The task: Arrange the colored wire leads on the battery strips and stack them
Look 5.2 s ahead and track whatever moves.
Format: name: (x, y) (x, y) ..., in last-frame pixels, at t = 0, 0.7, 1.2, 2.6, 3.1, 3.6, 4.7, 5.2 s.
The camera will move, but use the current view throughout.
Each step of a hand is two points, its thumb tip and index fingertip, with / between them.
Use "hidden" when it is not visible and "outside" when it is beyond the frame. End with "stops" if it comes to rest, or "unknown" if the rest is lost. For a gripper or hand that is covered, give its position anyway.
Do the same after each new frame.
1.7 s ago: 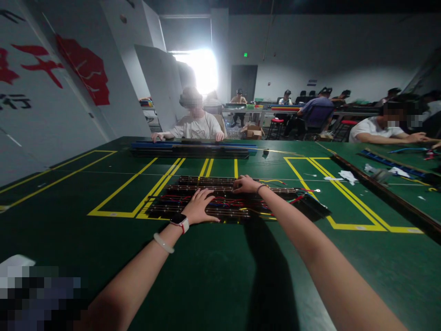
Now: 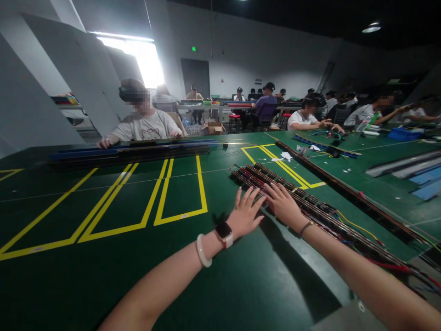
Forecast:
black strip with red and blue wires: (303, 210) (303, 200) (311, 191) (303, 190) (305, 195) (308, 192) (275, 143) (136, 226)
black strip with yellow wires: (286, 210) (291, 202) (300, 194) (293, 195) (289, 192) stops
bundle of black and copper strips: (314, 203) (313, 196) (320, 191) (328, 198) (316, 199) stops
left hand: (264, 217)/(266, 198) (154, 231)/(150, 214) (132, 239)/(125, 225) (122, 251)/(120, 237) (121, 253)/(118, 237) (121, 252)/(119, 237) (123, 251)/(126, 239) (118, 252)/(114, 236)
right hand: (270, 203)/(261, 192) (276, 193)/(264, 186) (289, 189)/(278, 184) (337, 224)/(345, 224) (333, 225)/(349, 231) (335, 221)/(347, 223) (322, 141)/(339, 125) (208, 215)/(215, 202)

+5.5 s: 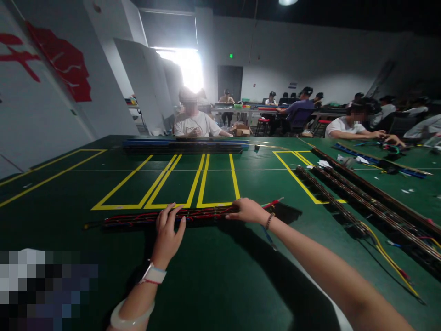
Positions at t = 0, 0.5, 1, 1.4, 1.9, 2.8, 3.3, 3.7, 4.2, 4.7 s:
small black plastic box: (286, 213) (281, 212) (281, 218) (282, 221) (286, 236) (278, 210) (275, 198) stops
left hand: (184, 219)/(184, 207) (189, 222)/(190, 211) (233, 229)/(235, 235) (254, 225)/(256, 228) (258, 219)/(260, 219) (256, 224)/(261, 226) (254, 222)/(256, 229) stops
right hand: (226, 217)/(233, 211) (228, 214)/(224, 206) (258, 213)/(251, 205) (258, 222)/(255, 214) (260, 230)/(258, 224) (254, 209)/(251, 210) (250, 207)/(248, 208) (260, 229)/(250, 222) (231, 208)/(234, 211) (253, 209)/(249, 209)

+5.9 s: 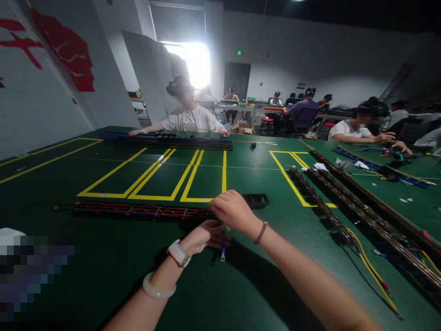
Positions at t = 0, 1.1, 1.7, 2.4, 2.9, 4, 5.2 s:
small black plastic box: (256, 200) (262, 235) (264, 237) (258, 199) (247, 191) (257, 204) (257, 204)
left hand: (228, 226)/(227, 229) (234, 222)/(239, 220) (237, 226)/(238, 223) (229, 223)/(235, 230) (230, 224)/(231, 231) (227, 228)/(232, 226) (224, 226)/(222, 241)
right hand: (214, 209)/(211, 204) (236, 231)/(236, 225) (231, 224)/(239, 228) (232, 208)/(231, 211) (230, 206)/(230, 208) (200, 210)/(204, 211) (241, 216)/(237, 215)

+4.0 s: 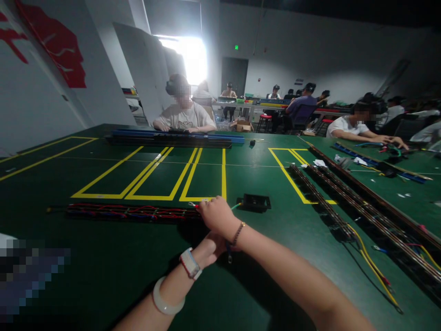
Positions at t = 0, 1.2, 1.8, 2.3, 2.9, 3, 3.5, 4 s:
small black plastic box: (256, 202) (256, 202) (256, 202) (256, 202) (263, 239) (263, 241) (260, 250) hidden
left hand: (228, 227)/(233, 225) (225, 226)/(223, 241) (228, 234)/(223, 242) (228, 227)/(229, 234) (229, 224)/(230, 227) (230, 224)/(231, 227) (232, 226)/(231, 230) (231, 226)/(231, 231)
right hand: (200, 210)/(204, 211) (243, 215)/(238, 214) (222, 205)/(220, 202) (240, 226)/(232, 208) (240, 232)/(236, 224) (239, 233)/(235, 226) (243, 230)/(237, 228) (237, 212)/(235, 213)

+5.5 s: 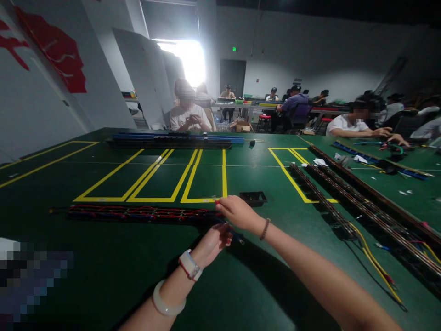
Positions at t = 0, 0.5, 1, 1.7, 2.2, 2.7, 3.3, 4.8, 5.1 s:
small black plastic box: (253, 198) (253, 198) (253, 198) (253, 198) (253, 198) (253, 198) (265, 242) (253, 195) (260, 204)
left hand: (229, 226)/(230, 228) (226, 226)/(228, 226) (232, 225)/(232, 230) (228, 224)/(226, 237) (230, 227)/(226, 233) (230, 224)/(227, 230) (232, 227)/(231, 229) (234, 227)/(232, 235) (234, 227)/(233, 233)
right hand: (217, 207)/(220, 212) (195, 219)/(200, 217) (240, 215)/(232, 206) (240, 211)/(233, 206) (219, 201)/(217, 201) (241, 224)/(231, 203) (242, 233)/(234, 223) (237, 210)/(231, 211) (242, 221)/(236, 219)

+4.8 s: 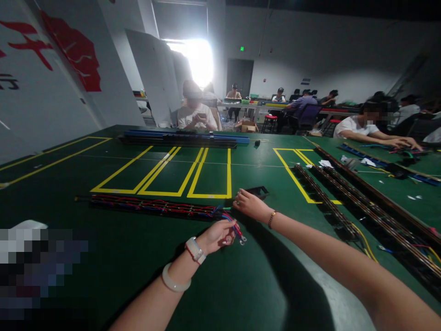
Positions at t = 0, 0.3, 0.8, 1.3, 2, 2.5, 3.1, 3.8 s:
small black plastic box: (256, 192) (263, 201) (263, 201) (263, 201) (263, 201) (263, 201) (258, 203) (266, 226)
right hand: (240, 206)/(234, 207) (244, 216)/(239, 214) (230, 205)/(232, 207) (203, 208)/(212, 208) (241, 213)/(242, 217) (244, 204)/(240, 204) (240, 197)/(233, 191) (243, 225)/(237, 216)

